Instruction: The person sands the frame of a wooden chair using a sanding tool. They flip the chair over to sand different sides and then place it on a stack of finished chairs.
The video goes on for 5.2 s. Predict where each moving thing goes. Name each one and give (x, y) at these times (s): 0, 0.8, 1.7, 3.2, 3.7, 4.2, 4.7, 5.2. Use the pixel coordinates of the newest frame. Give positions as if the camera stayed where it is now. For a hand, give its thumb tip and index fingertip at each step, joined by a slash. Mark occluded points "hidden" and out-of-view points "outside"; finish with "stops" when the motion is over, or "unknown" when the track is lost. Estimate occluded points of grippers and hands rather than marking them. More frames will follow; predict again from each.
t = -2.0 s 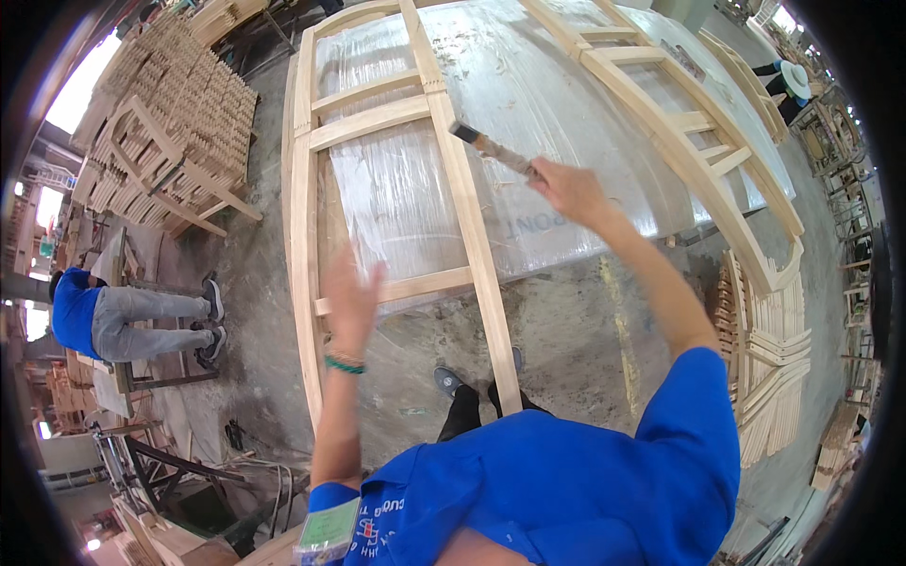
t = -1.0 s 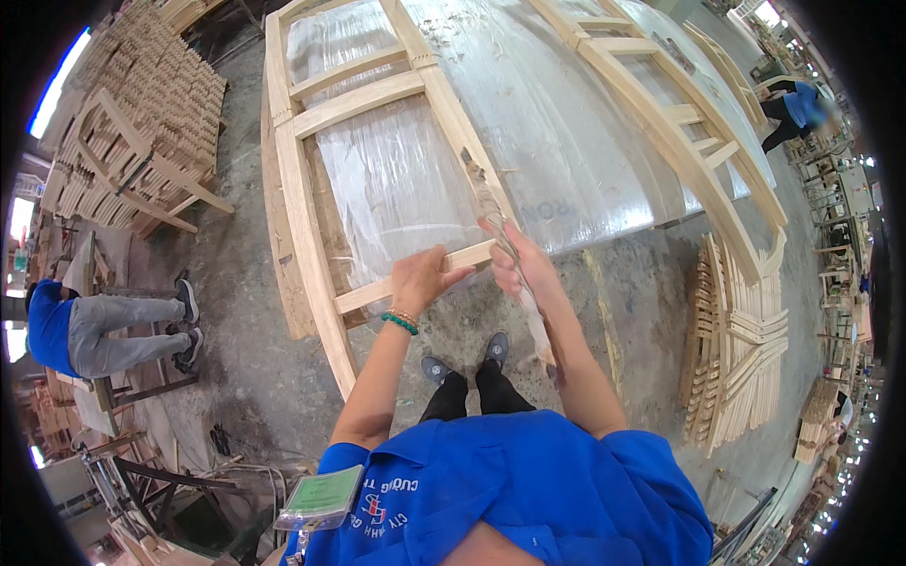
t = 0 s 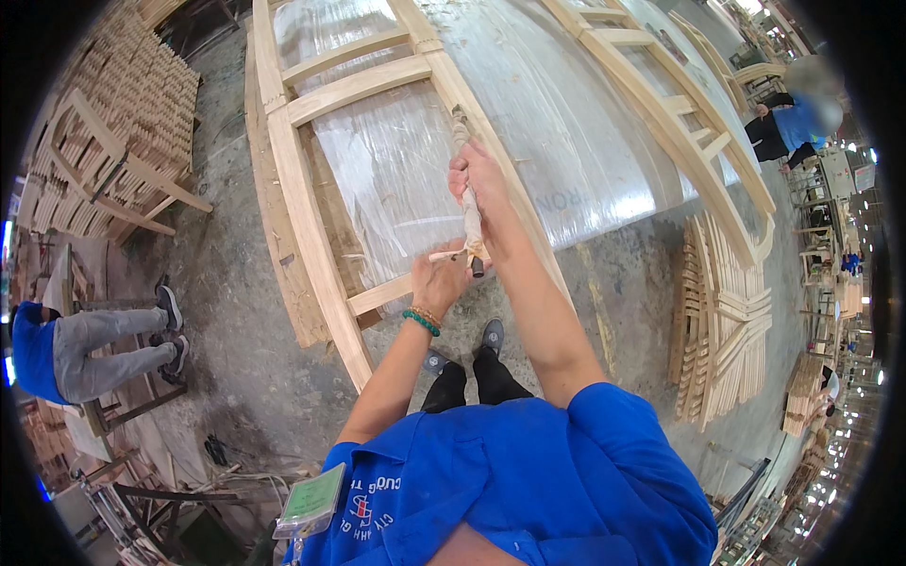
wooden chair back frame: (379, 139) (396, 131) (388, 163) (345, 185) stops
scraper tool with wrapped handle: (469, 191) (501, 187) (636, 283) (421, 132) (425, 148) (426, 148) (415, 170) (418, 150)
left hand: (481, 262)/(462, 246) (494, 263)/(466, 255) (430, 253)/(419, 272) (256, 333)/(266, 347) stops
right hand: (464, 143)/(462, 147) (493, 150)/(485, 141) (638, 280)/(628, 275) (431, 124)/(411, 156) (440, 139)/(411, 171) (439, 134)/(412, 164) (430, 160)/(402, 191) (430, 129)/(406, 162)

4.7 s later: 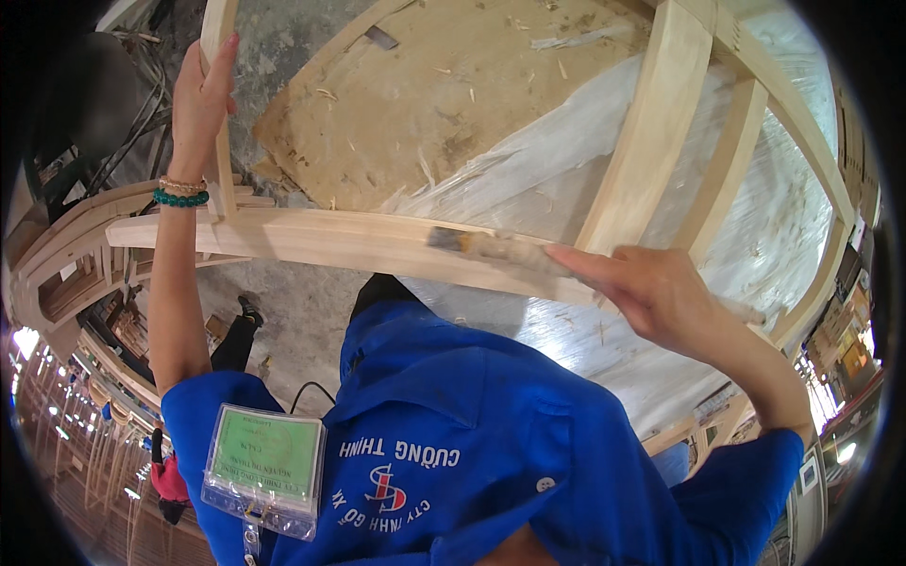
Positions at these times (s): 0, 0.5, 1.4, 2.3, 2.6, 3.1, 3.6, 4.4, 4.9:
wooden chair back frame: (559, 113) (562, 116) (551, 122) (539, 50) (565, 80) (562, 84) (562, 93) (574, 100) (576, 105)
scraper tool with wrapped handle: (595, 266) (629, 270) (717, 237) (600, 386) (559, 364) (534, 354) (508, 374) (550, 372) (548, 350)
left hand: (237, 39)/(229, 57) (238, 40)/(233, 56) (242, 36)/(233, 53) (123, 194)/(97, 218) (136, 217)/(123, 254) (111, 246)/(120, 220) (129, 265)/(139, 244) (146, 281)/(155, 260) (147, 281)/(157, 268)
right hand: (610, 285)/(560, 250) (658, 291)/(609, 253) (726, 213)/(683, 183) (602, 391)/(580, 369) (571, 369)/(538, 348) (556, 363)/(507, 344) (523, 379)/(474, 364) (558, 373)/(521, 356) (558, 353)/(521, 335)

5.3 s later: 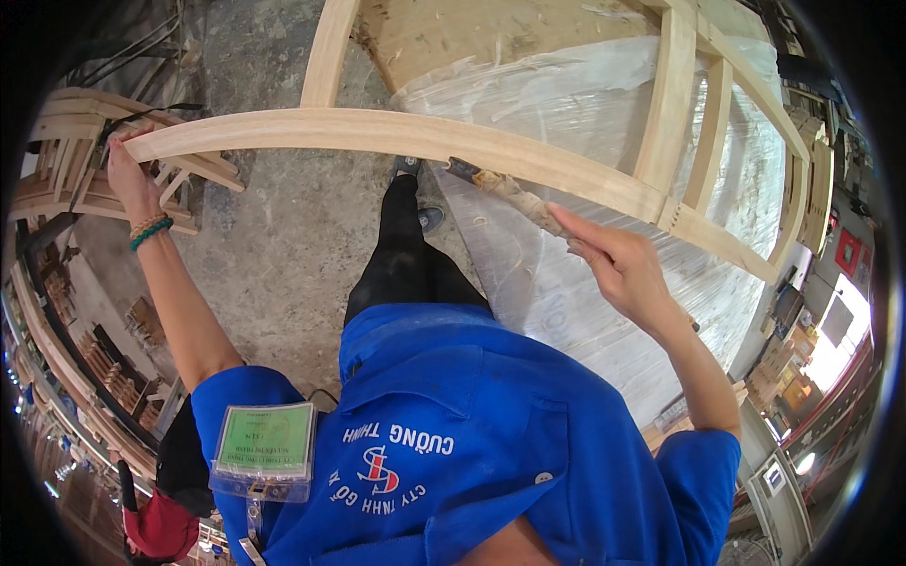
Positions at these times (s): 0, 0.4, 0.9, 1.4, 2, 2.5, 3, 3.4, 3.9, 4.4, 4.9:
wooden chair back frame: (587, 78) (575, 66) (583, 66) (584, 63) (591, 64) (585, 59) (587, 64) (582, 63) (580, 58) (583, 70) (593, 65)
scraper tool with wrapped handle: (578, 238) (545, 237) (592, 241) (580, 227) (583, 231) (537, 206) (518, 229) (577, 225) (540, 249) (567, 235) (466, 239)
left hand: (116, 140)/(134, 131) (113, 130)/(129, 121) (115, 135)/(131, 126) (119, 134)/(137, 130) (116, 125)/(140, 111) (117, 128)/(143, 113) (118, 126)/(143, 111) (119, 128)/(144, 115) (124, 140)/(151, 128) stops
right hand: (582, 247)/(559, 209) (536, 233)/(520, 197) (601, 254)/(562, 218) (585, 241)/(549, 205) (578, 242)/(553, 203) (545, 219)/(509, 187) (525, 236)/(481, 209) (584, 238)/(549, 200) (555, 258)/(506, 228) (581, 255)/(542, 219) (479, 242)/(421, 227)

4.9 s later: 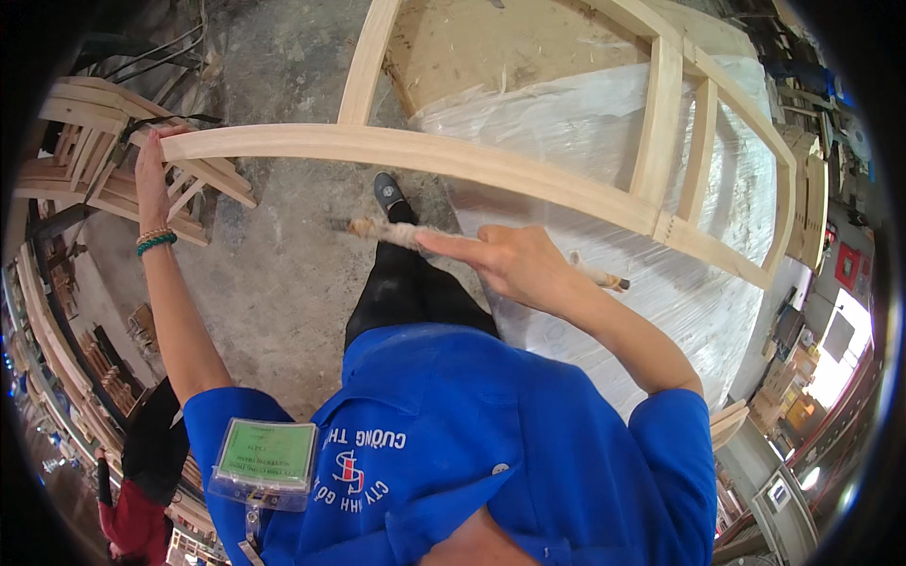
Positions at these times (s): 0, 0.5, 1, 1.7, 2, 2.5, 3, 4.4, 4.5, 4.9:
wooden chair back frame: (587, 92) (583, 92) (584, 96) (625, 254) (630, 288) (619, 285) (622, 278) (567, 102) (565, 101) (555, 102)
scraper tool with wrapped handle: (474, 249) (533, 306) (554, 319) (382, 433) (385, 425) (394, 436) (393, 419) (442, 244) (434, 244) (405, 238)
left hand: (152, 129)/(178, 126) (154, 133)/(179, 128) (166, 193)/(185, 188) (385, 357)/(402, 339) (400, 362)/(417, 344) (401, 364)/(417, 339) (392, 353)/(396, 341) (608, 195)/(617, 179) stops
right hand: (486, 252)/(433, 237) (532, 307)/(516, 279) (555, 325)/(547, 300) (392, 438)/(411, 413) (391, 428)/(414, 404) (406, 434)/(423, 405) (393, 420)/(417, 398) (471, 261)/(403, 231) (457, 263)/(396, 231) (427, 253)/(379, 221)

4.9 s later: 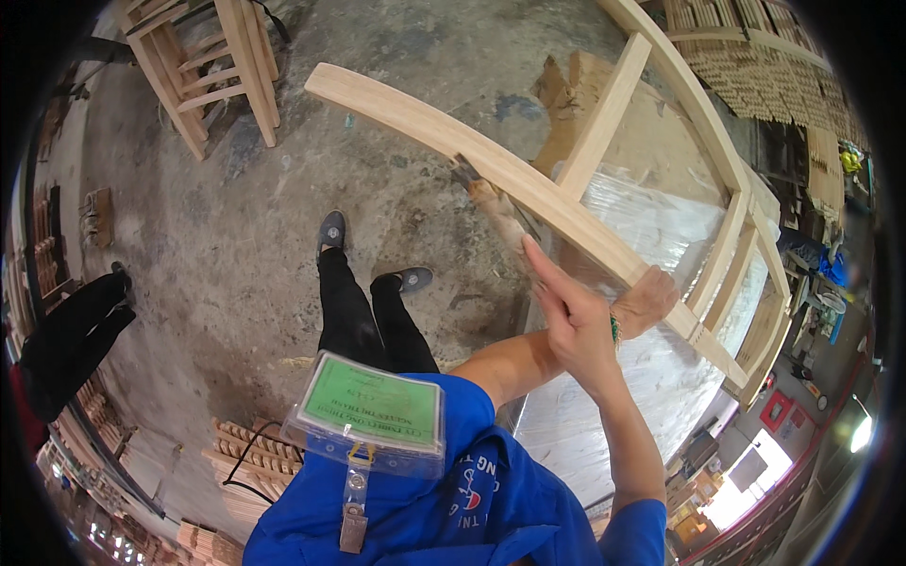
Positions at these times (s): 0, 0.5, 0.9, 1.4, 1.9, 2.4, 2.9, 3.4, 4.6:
wooden chair back frame: (679, 215) (681, 211) (685, 224) (682, 222) (692, 221) (722, 230) (718, 298) (713, 356) (721, 289)
scraper tool with wrapped handle: (538, 266) (490, 272) (571, 291) (556, 279) (478, 257) (609, 406) (524, 545) (414, 542) (653, 201)
left hand: (656, 293)/(666, 284) (656, 288)/(665, 280) (649, 290)/(658, 282) (657, 295)/(665, 287) (655, 306)/(667, 293) (299, 90)/(306, 61) (401, 477)/(462, 444) (387, 266)/(392, 278) (486, 308)/(493, 305)
right hand: (544, 289)/(529, 238) (515, 299)/(475, 258) (580, 316)/(564, 269) (564, 297)/(547, 249) (485, 267)/(436, 230) (627, 392)/(622, 357) (555, 552)/(584, 511) (462, 544)/(482, 529) (691, 198)/(689, 205)

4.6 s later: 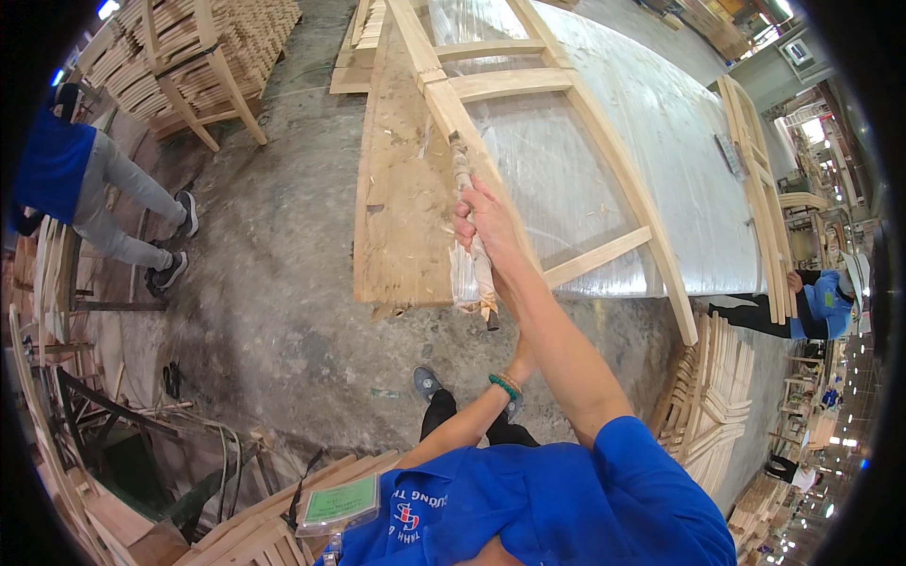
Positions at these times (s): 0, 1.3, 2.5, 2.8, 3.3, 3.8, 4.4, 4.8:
wooden chair back frame: (538, 127) (616, 140) (627, 190) (627, 189) stops
scraper tool with wrapped handle: (473, 226) (693, 324) (567, 317) (566, 304) (568, 293) (574, 300) (575, 297) (623, 307)
left hand: (559, 333)/(556, 320) (598, 228)/(605, 188) (512, 274)/(516, 241) (510, 276)/(512, 245) (510, 274)/(514, 245) (514, 270)/(515, 241) stops
right hand: (465, 192)/(464, 172) (698, 332)/(690, 310) (598, 303)/(600, 291) (597, 290)/(601, 284) (601, 280)/(604, 276) (612, 286)/(615, 281) (616, 276)/(618, 272) (657, 303)/(660, 302)

